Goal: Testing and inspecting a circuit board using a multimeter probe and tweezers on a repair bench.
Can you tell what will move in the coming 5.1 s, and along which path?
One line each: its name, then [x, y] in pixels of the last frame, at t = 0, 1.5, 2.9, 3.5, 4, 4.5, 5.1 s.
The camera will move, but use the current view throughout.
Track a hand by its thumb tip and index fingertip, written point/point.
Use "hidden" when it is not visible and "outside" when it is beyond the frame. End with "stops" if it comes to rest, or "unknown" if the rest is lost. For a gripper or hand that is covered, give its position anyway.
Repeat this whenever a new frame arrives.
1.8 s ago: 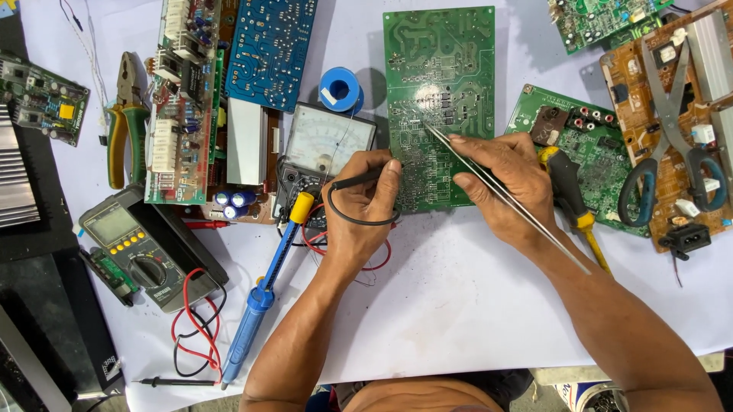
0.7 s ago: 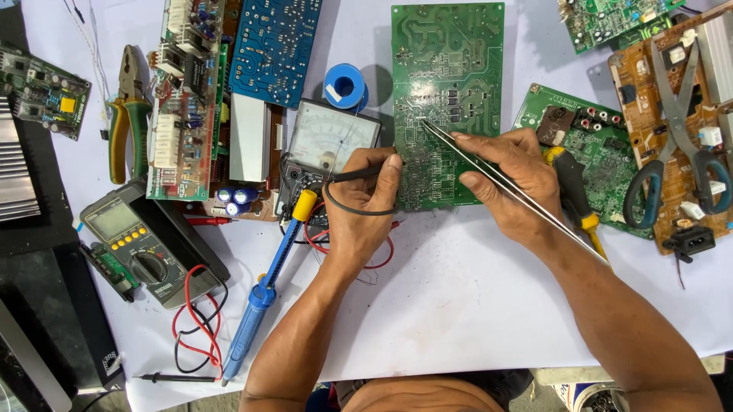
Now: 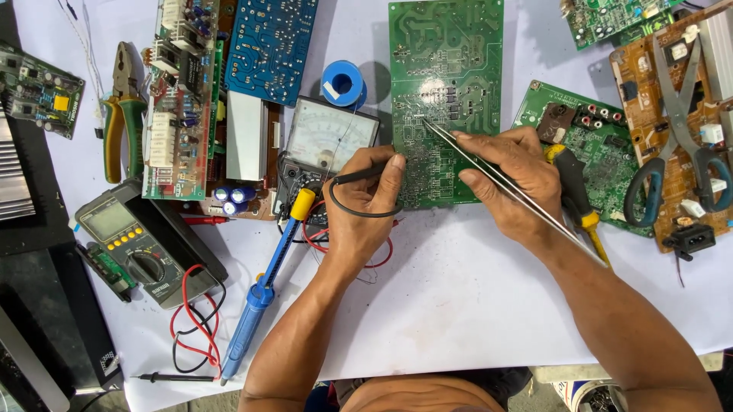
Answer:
long metal tweezers: [515, 192] [496, 203] [491, 201] [519, 229] [517, 235] [499, 232] [507, 232]
right hand: [459, 170]/[458, 142] [453, 171]/[452, 141] [447, 186]/[444, 147] [462, 198]/[454, 174] [458, 204]/[450, 184] [445, 207]/[443, 181] [451, 199]/[446, 181]

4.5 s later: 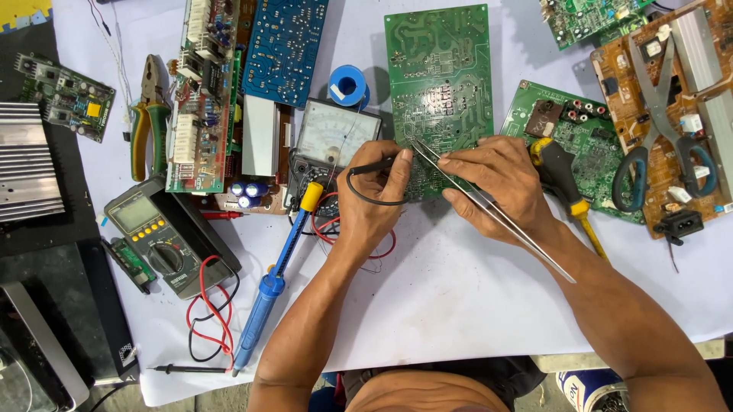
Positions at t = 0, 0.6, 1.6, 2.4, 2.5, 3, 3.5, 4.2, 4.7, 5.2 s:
long metal tweezers: [493, 211] [500, 210] [506, 209] [514, 214] [508, 216] [504, 212] [513, 219] [524, 221] [531, 221] [537, 218]
right hand: [443, 190]/[440, 166] [448, 183]/[443, 167] [458, 177]/[451, 163] [456, 185]/[449, 174] [453, 187]/[448, 176] [453, 184]/[446, 170] [454, 194]/[449, 185] [458, 190]/[453, 183] [468, 186]/[460, 178] [469, 184]/[460, 173]

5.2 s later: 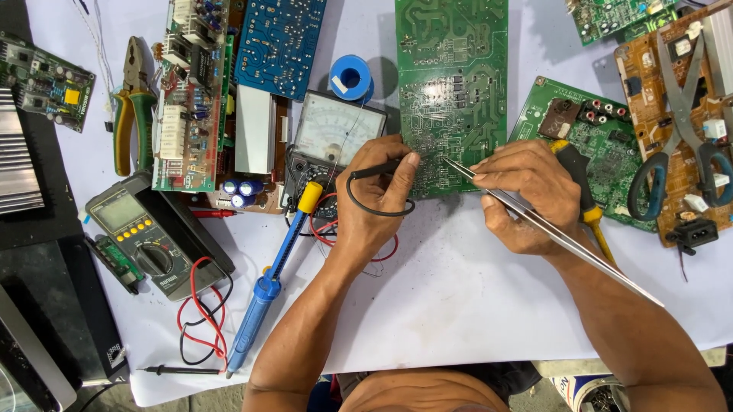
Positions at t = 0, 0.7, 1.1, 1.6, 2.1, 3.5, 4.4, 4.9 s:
long metal tweezers: [554, 232] [532, 223] [527, 224] [531, 218] [527, 214] [525, 219] stops
right hand: [481, 192]/[472, 180] [474, 181]/[467, 172] [471, 183]/[465, 176] [468, 182]/[464, 172] [470, 179]/[466, 166] [462, 188]/[458, 176] stops

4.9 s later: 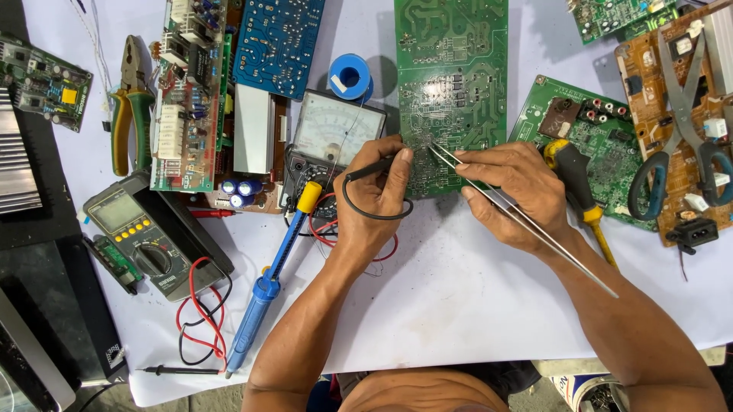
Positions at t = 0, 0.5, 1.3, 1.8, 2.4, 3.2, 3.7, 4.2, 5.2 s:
long metal tweezers: [523, 220] [524, 219] [525, 218] [516, 215] [519, 213] [532, 221] [536, 231] [535, 230] [501, 223]
right hand: [462, 187]/[455, 174] [463, 183]/[457, 171] [460, 189]/[454, 176] [459, 185]/[451, 168] [458, 184]/[452, 165] [462, 197]/[457, 184] [463, 207]/[457, 195] [463, 206]/[455, 194] [447, 197]/[442, 175]

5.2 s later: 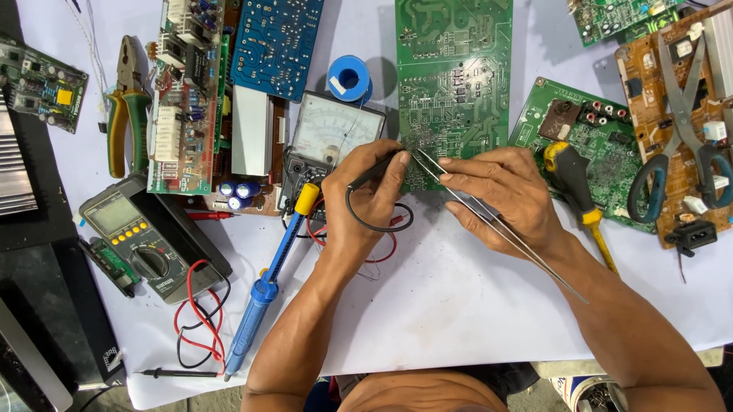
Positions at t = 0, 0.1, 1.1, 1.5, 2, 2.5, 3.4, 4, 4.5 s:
long metal tweezers: [500, 227] [504, 222] [514, 210] [518, 214] [512, 217] [508, 221] [512, 217] stops
black multimeter probe with cable: [371, 173] [370, 173] [376, 175] [375, 174] [384, 172] stops
left hand: [401, 152]/[397, 142] [402, 154]/[396, 142] [408, 155]/[404, 140] [408, 155]/[402, 140] [413, 155]/[407, 138] stops
right hand: [446, 200]/[441, 179] [450, 193]/[446, 174] [461, 177]/[457, 158] [459, 183]/[455, 164] [454, 188]/[451, 166] [451, 192]/[448, 169] [452, 188]/[451, 164] [458, 185]/[454, 165] [458, 185]/[454, 167]

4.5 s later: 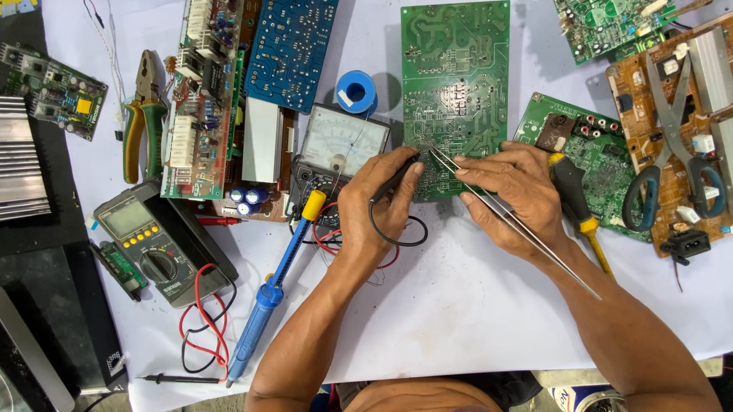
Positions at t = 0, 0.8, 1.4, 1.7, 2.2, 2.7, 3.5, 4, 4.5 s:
black multimeter probe with cable: [393, 180] [391, 180] [385, 181] [384, 181] [384, 180] [383, 180] [375, 175] stops
left hand: [418, 164]/[414, 146] [417, 162]/[413, 146] [413, 164]/[410, 151] [414, 164]/[410, 150] [413, 164]/[410, 151] [412, 164]/[409, 152] [407, 163]/[406, 157] [406, 163]/[405, 157] [400, 161]/[403, 157]

